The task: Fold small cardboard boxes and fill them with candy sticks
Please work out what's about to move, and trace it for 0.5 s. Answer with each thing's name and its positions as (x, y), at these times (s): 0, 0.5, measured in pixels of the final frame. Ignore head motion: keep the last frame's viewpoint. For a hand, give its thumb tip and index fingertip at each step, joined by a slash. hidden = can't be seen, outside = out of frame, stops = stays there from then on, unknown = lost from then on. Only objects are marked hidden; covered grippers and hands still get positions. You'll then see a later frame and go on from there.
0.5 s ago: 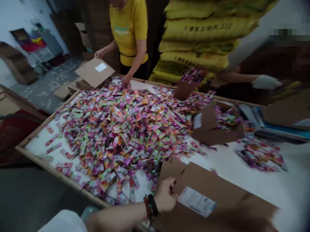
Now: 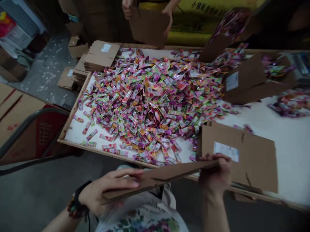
small brown cardboard box with white label: (162, 177) (117, 170)
right hand: (223, 161)/(219, 159) (160, 159)/(161, 141)

